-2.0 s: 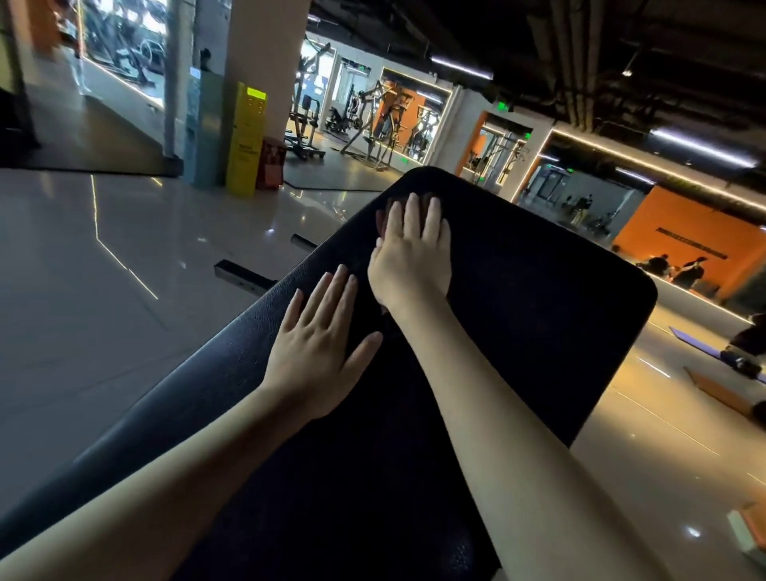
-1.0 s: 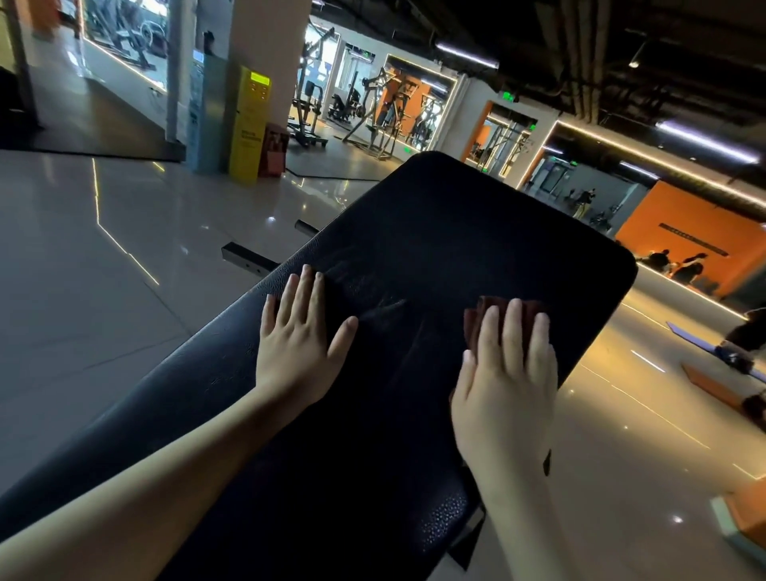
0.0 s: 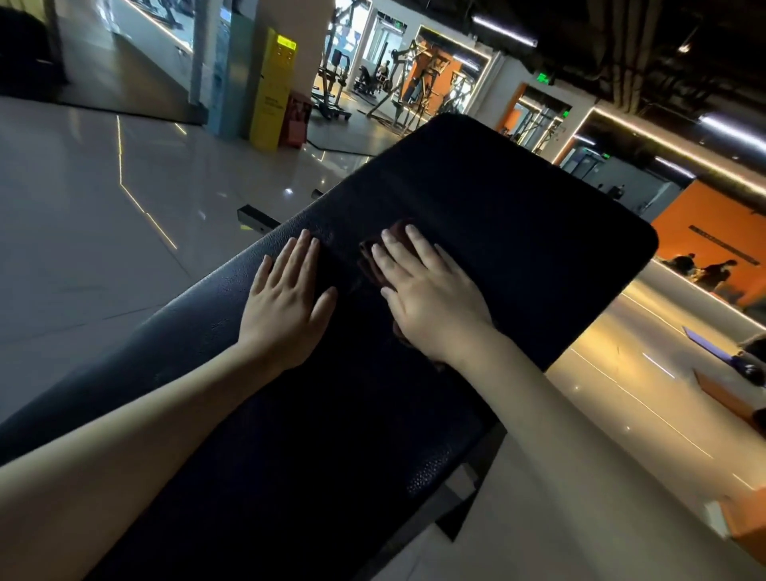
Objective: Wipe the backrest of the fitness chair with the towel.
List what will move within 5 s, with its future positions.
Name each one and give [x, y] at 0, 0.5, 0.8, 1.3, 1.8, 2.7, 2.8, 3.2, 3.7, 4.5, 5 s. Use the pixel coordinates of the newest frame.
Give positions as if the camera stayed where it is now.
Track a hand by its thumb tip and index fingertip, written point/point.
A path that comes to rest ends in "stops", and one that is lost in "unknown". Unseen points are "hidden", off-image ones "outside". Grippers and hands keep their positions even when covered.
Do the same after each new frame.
dark reddish-brown towel: [402, 281] [439, 339] [337, 263] [323, 280] [410, 376] [272, 274] [278, 307] [322, 439] [307, 436] [197, 327] [262, 537]
left hand: [332, 288]/[312, 234] [329, 291]/[306, 238] [318, 292]/[274, 247] [292, 310]/[260, 263] [273, 347]/[252, 286] [238, 367]/[228, 299] [225, 378]/[219, 305] [247, 413]/[202, 360] [244, 459]/[198, 374] [156, 431]/[130, 373] [153, 498]/[100, 455]
right hand: [383, 282]/[375, 238] [418, 355]/[387, 315] [313, 265]/[295, 226] [306, 275]/[305, 232] [381, 398]/[388, 344] [243, 279]/[255, 235] [249, 312]/[260, 261] [292, 483]/[291, 398] [269, 442]/[250, 381] [163, 342]/[162, 297] outside/[199, 488]

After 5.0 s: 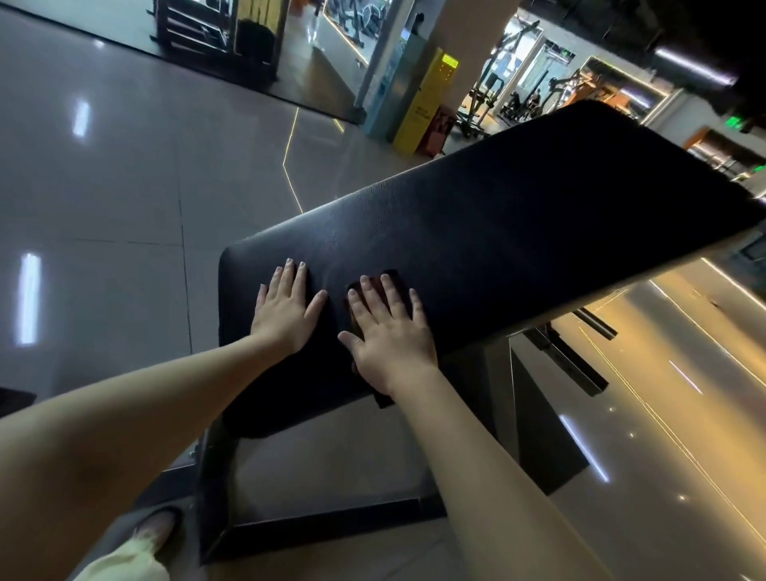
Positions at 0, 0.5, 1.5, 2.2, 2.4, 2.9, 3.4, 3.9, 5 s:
dark reddish-brown towel: [379, 323] [343, 276] [315, 301] [316, 343] [289, 300] [257, 251] [261, 280] [255, 270] [246, 275]
left hand: [319, 291]/[298, 260] [301, 285]/[294, 251] [269, 292]/[250, 265] [273, 317]/[257, 285] [257, 302]/[247, 274] [235, 296]/[229, 267] [241, 280]/[242, 272] [273, 264]/[254, 238] [256, 265]/[240, 242]
right hand: [343, 325]/[352, 283] [321, 275]/[316, 244] [290, 303]/[292, 266] [287, 342]/[276, 303] [264, 305]/[258, 271] [236, 256]/[234, 231] [239, 303]/[226, 282] [292, 277]/[294, 242] [291, 297]/[293, 259]

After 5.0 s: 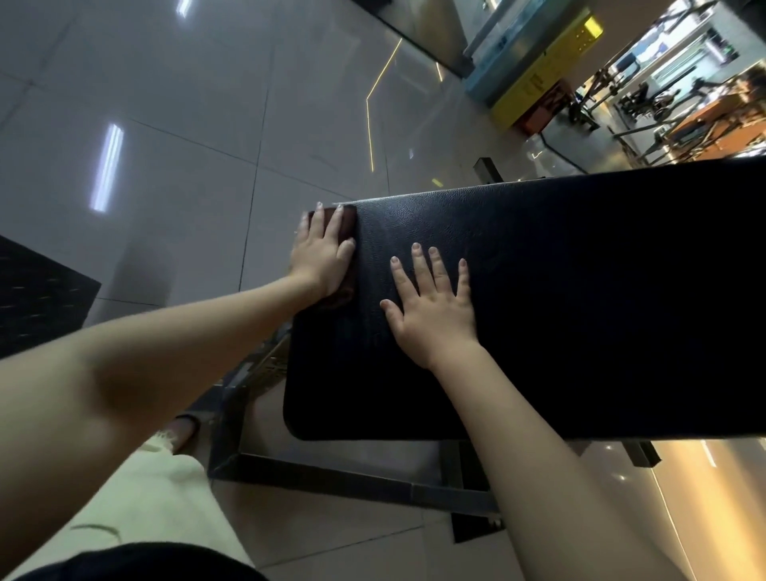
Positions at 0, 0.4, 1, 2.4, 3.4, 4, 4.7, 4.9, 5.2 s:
dark reddish-brown towel: [334, 246] [331, 372] [330, 332] [374, 310] [405, 246] [358, 323] [323, 389] [484, 361] [628, 350]
left hand: [349, 239]/[337, 205] [360, 364]/[365, 310] [353, 338]/[338, 286] [343, 268]/[344, 215] [332, 266]/[333, 223] [331, 274]/[339, 237] [321, 309]/[336, 269] [366, 326]/[375, 280] [448, 342]/[458, 292]
right hand: [384, 295]/[396, 250] [385, 321]/[389, 273] [387, 333]/[394, 283] [337, 328]/[371, 285] [398, 233]/[410, 192] [348, 318]/[364, 275] [316, 365]/[333, 318] [487, 339]/[500, 286] [620, 341]/[698, 323]

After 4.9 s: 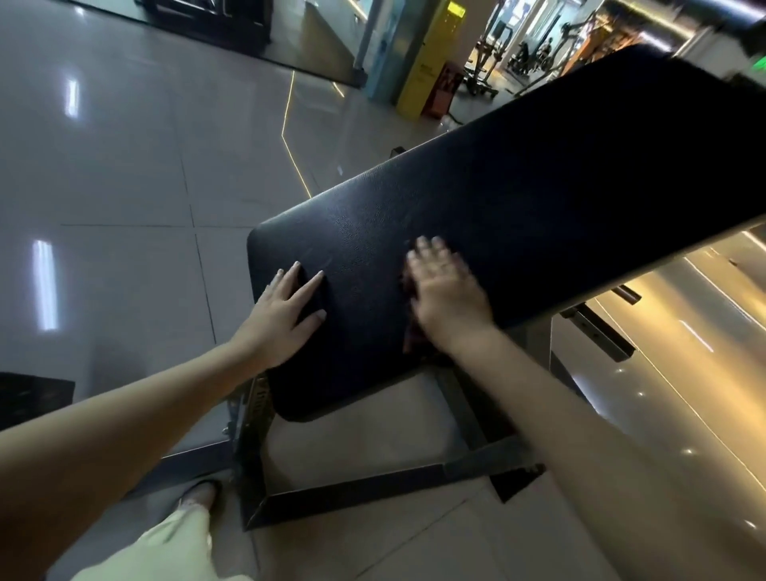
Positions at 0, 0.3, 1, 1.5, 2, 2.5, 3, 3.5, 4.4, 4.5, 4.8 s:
dark reddish-brown towel: [424, 300] [528, 246] [590, 202] [505, 215] [400, 178] [585, 132] [485, 160] [532, 102] [581, 121] [648, 123] [679, 116]
left hand: [320, 309]/[315, 270] [385, 292]/[385, 253] [415, 221]/[417, 189] [377, 204]/[389, 180] [371, 212]/[374, 188] [429, 202]/[412, 162] [461, 183]/[434, 148] [525, 166]/[502, 122] [555, 148]/[547, 101] [575, 145]/[568, 98] [587, 150]/[587, 105]
right hand: [419, 280]/[414, 234] [518, 241]/[566, 206] [587, 182]/[647, 156] [497, 207]/[520, 164] [379, 165]/[413, 143] [591, 100]/[628, 81] [476, 134]/[485, 111] [524, 88]/[551, 62] [580, 100]/[586, 76] [647, 98]/[658, 72] [700, 95]/[745, 74]

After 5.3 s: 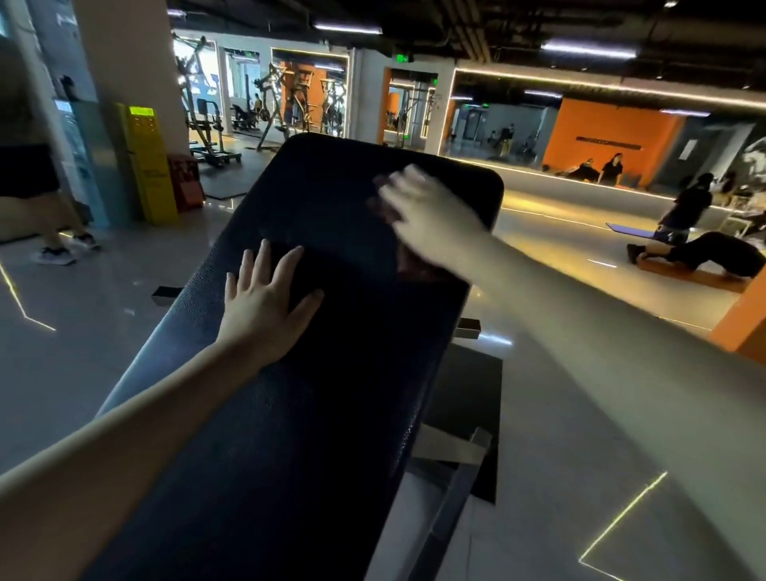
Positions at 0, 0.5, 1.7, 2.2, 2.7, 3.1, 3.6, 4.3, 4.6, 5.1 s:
dark reddish-brown towel: [409, 234] [347, 344] [424, 192] [420, 221] [301, 255] [324, 175] [293, 242] [246, 310] [334, 215] [316, 335]
left hand: [318, 292]/[297, 246] [315, 327]/[305, 267] [320, 303]/[296, 254] [293, 300]/[237, 273] [285, 330]/[241, 280] [250, 341]/[223, 290] [219, 348]/[173, 312] [190, 390]/[150, 351] [188, 405]/[141, 362] [188, 424]/[142, 378]
right hand: [399, 214]/[389, 177] [326, 360]/[348, 299] [421, 168]/[441, 138] [414, 197]/[426, 159] [301, 236]/[293, 199] [325, 159]/[335, 126] [277, 229]/[267, 198] [239, 292]/[229, 252] [335, 198]/[347, 160] [315, 312]/[312, 263]

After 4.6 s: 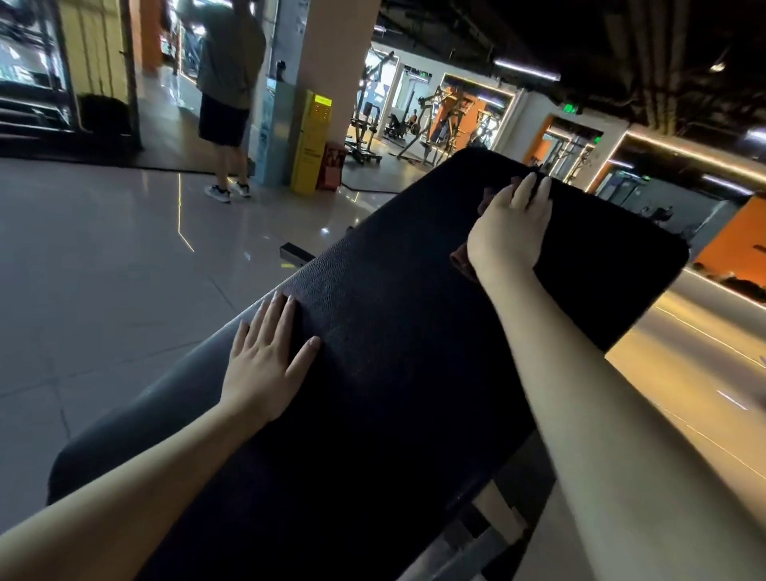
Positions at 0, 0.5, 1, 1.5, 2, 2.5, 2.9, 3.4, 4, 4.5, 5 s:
dark reddish-brown towel: [485, 230] [432, 330] [383, 332] [477, 330] [388, 469] [266, 379] [372, 291] [227, 410] [150, 469] [271, 407] [285, 523]
left hand: [311, 341]/[285, 292] [305, 357]/[281, 305] [305, 357]/[279, 310] [298, 363]/[275, 313] [285, 374]/[271, 321] [236, 397]/[219, 353] [201, 435]/[188, 377] [162, 456]/[131, 419] [126, 533]/[86, 481] [134, 541]/[98, 499] [127, 560]/[97, 516]
right hand: [494, 214]/[519, 183] [441, 309]/[456, 264] [403, 314]/[411, 293] [486, 312]/[517, 271] [393, 475]/[394, 407] [262, 369]/[274, 326] [376, 282]/[379, 245] [216, 384]/[198, 363] [132, 465]/[128, 420] [273, 383]/[262, 346] [269, 488]/[234, 449]

